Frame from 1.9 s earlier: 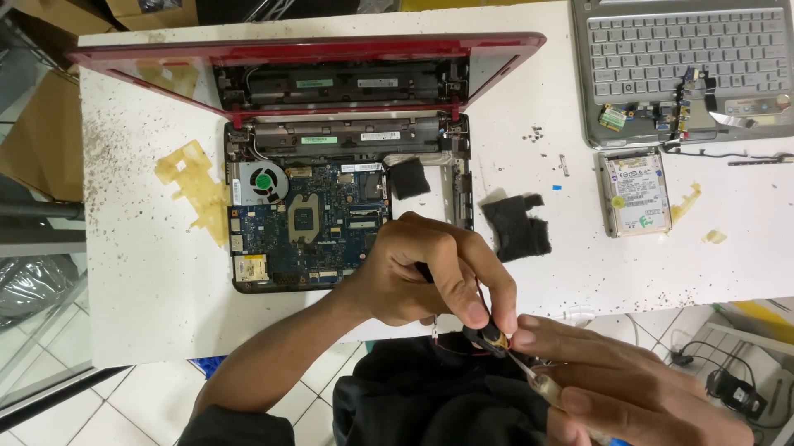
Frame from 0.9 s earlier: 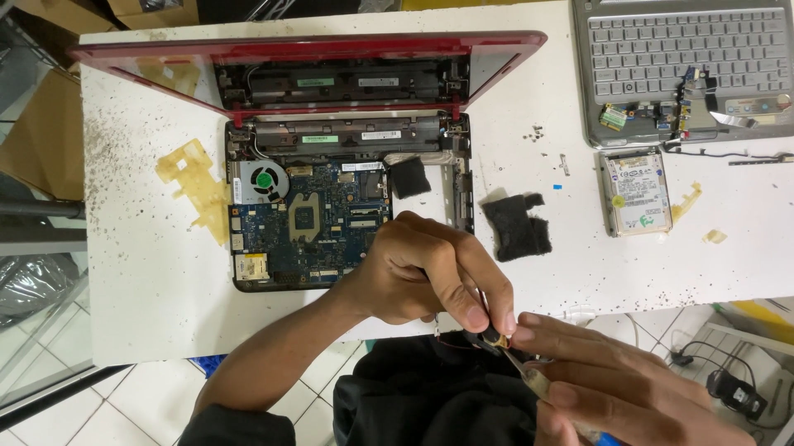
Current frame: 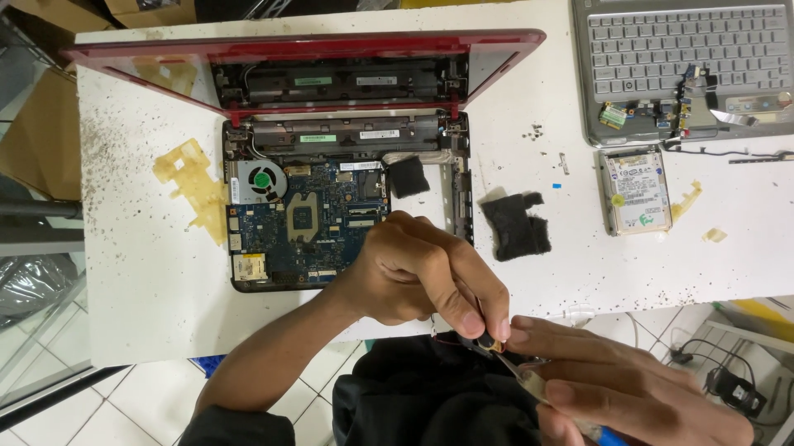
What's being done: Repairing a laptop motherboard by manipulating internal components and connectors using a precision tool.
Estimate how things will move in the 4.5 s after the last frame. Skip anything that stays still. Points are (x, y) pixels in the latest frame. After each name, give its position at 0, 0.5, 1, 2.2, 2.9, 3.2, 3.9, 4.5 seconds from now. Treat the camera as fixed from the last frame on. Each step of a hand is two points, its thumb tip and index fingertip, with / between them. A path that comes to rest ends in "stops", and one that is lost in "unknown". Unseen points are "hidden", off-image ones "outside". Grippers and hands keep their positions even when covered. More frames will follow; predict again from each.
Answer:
blue-handled craft knife: (573, 413) (574, 412) (597, 402) (595, 405) (590, 407) (591, 406) (595, 402) (590, 409)
left hand: (479, 331)/(473, 324) (480, 334)/(478, 323) (485, 322)/(477, 319) (492, 304)/(478, 313) stops
right hand: outside/(551, 390) outside/(547, 378) (561, 366)/(540, 370) (570, 414)/(540, 352) (562, 383)/(549, 370) (570, 405)/(542, 365) (573, 387)/(552, 364) (561, 405)/(549, 369)

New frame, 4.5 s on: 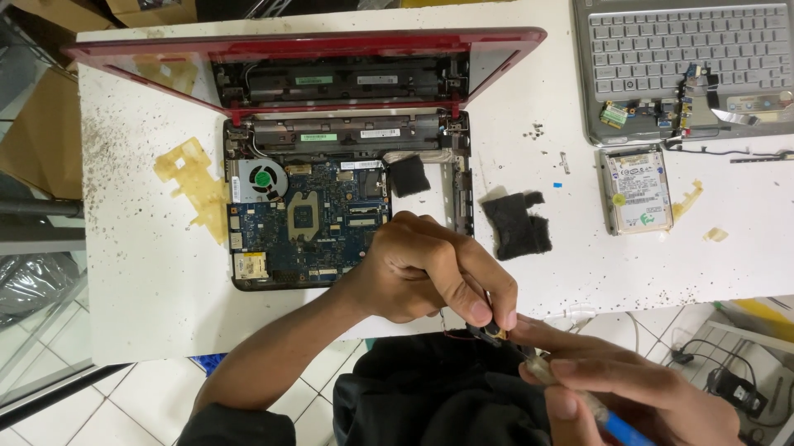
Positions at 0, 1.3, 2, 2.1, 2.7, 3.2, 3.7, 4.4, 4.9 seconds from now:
blue-handled craft knife: (592, 408) (580, 416) (552, 420) (547, 420) (543, 414) (543, 415) (552, 418) (588, 410) (626, 410)
small black wired speaker assembly: (489, 331) (488, 346) (482, 359) (480, 358) (477, 364) (477, 360) (478, 357) (485, 342) (489, 342)
left hand: (494, 306)/(479, 314) (491, 320)/(487, 325) (463, 339)/(475, 335) (469, 337)/(475, 335) (474, 344)/(470, 346) (477, 337)/(471, 343) (472, 337)/(469, 344) (479, 330)/(468, 333) (480, 331)/(472, 330)
right hand: (562, 404)/(550, 368) (545, 400)/(530, 382) outside/(558, 399) outside/(548, 407) outside/(538, 393) outside/(527, 395) outside/(534, 409) (619, 443)/(554, 377) (619, 424)/(574, 377)

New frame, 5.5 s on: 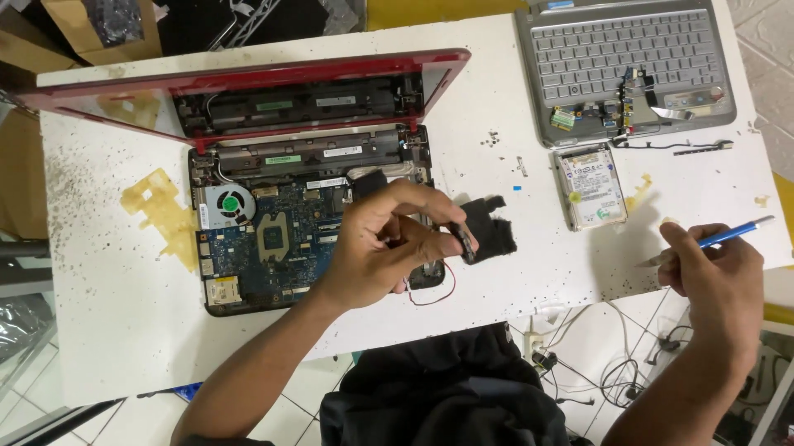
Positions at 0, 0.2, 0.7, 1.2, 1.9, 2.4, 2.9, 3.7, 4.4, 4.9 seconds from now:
blue-handled craft knife: (707, 242) (692, 238) (674, 211) (638, 212) stops
small black wired speaker assembly: (463, 240) (463, 225) (452, 202) (488, 221) (494, 254) (477, 234) (453, 219) (454, 211) (461, 242) (463, 248)
large black cloth piece: (489, 229) (489, 229) (489, 229) (489, 229) (489, 229) (500, 242) (481, 245) (508, 248) (500, 242) (503, 239)
left hand: (453, 249)/(452, 223) (451, 229)/(464, 207) (438, 207)/(439, 193) (476, 236)/(477, 219) (502, 271)/(519, 235) (478, 246)/(473, 219) (449, 240)/(444, 220) (461, 227)/(457, 204) (464, 245)/(461, 234) (463, 251)/(457, 244)
right hand: (668, 228)/(669, 249) (658, 226)/(653, 275) (658, 202)/(661, 261) (606, 223)/(593, 226) (508, 261)/(493, 257) (499, 257)/(516, 257) (477, 240)/(494, 241) (525, 206)/(526, 190) (499, 249)/(480, 261) (485, 250)/(477, 264)

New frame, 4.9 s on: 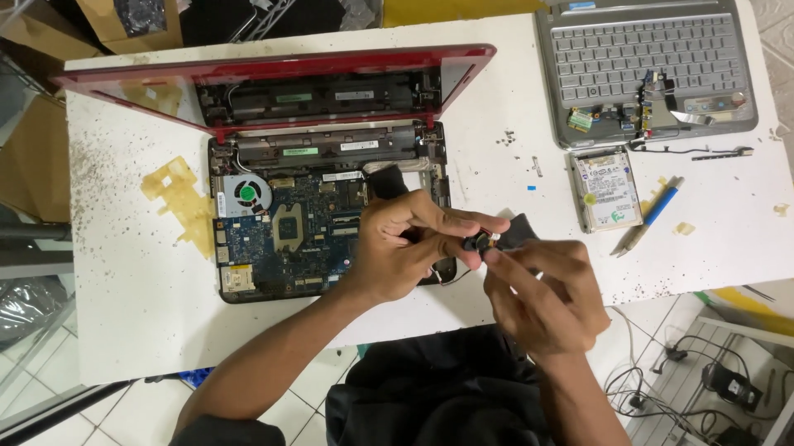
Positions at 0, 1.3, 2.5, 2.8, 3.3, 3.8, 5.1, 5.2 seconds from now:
large black cloth piece: (517, 235) (535, 261) (506, 271) (504, 269) (505, 277) (495, 271) (502, 273) (504, 263)
left hand: (478, 245)/(473, 238) (464, 236)/(455, 237) (473, 239)/(468, 232) (471, 235)/(467, 229) (475, 241)/(470, 240) (474, 246)/(466, 238) (457, 224)/(445, 231) (459, 226)/(451, 232)
right hand: (499, 246)/(491, 259) (550, 251)/(551, 251) (515, 235)/(490, 257) (518, 233)/(487, 255) (522, 244)/(488, 267) (497, 238)/(485, 254) (486, 249)/(482, 261) (495, 231)/(495, 244)

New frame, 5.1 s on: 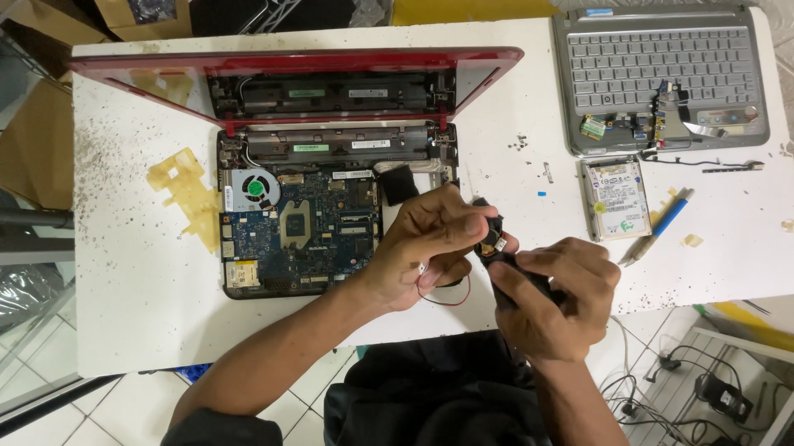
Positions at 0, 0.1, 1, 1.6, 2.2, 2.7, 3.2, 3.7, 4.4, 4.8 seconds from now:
small black wired speaker assembly: (490, 238) (491, 239) (494, 227) (497, 229) (491, 205) (520, 223) (755, 291) (786, 243) (767, 227) (783, 228)
large black cloth piece: (521, 280) (524, 270) (519, 251) (523, 248) (498, 247) (500, 254) stops
left hand: (477, 229)/(464, 236) (479, 231)/(471, 236) (491, 214)/(492, 214) (496, 220)/(499, 215) (489, 202)/(492, 195) (568, 240)/(564, 225) outside outside (755, 214)/(784, 206) (789, 193)/outside
right hand: (505, 255)/(502, 268) (515, 237)/(515, 251) (532, 227)/(512, 241) (537, 217)/(516, 231) (515, 238)/(501, 228) (606, 279)/(595, 250) outside outside outside outside

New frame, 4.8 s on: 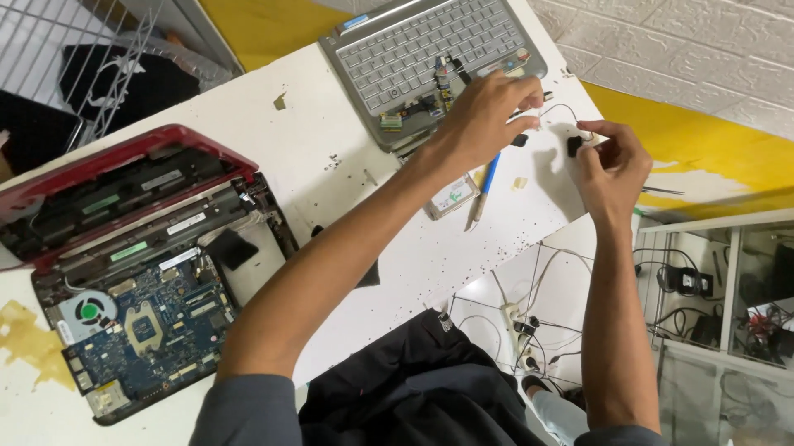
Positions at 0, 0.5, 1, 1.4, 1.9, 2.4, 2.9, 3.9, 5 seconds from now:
blue-handled craft knife: (484, 188) (484, 188) (467, 192) (470, 201) (326, 335) (252, 384) (263, 342) (286, 348) (276, 333)
small black wired speaker assembly: (574, 145) (544, 141) (544, 141) (544, 141) (544, 141) hidden hidden hidden hidden
left hand: (535, 124)/(534, 109) (357, 181)/(354, 168) (160, 289)/(164, 268) (230, 283)/(244, 265) (250, 285)/(243, 286) (247, 316)/(227, 308) (233, 314)/(216, 310) (229, 331)/(232, 333) (231, 302)/(224, 283)
right hand: (589, 153)/(582, 129) (587, 140)/(587, 164) (485, 178)/(500, 212) (506, 185)/(500, 213) (336, 335)/(334, 323) (249, 362)/(249, 355) (252, 337)/(245, 335) (274, 335)/(277, 327) (262, 338)/(265, 331)

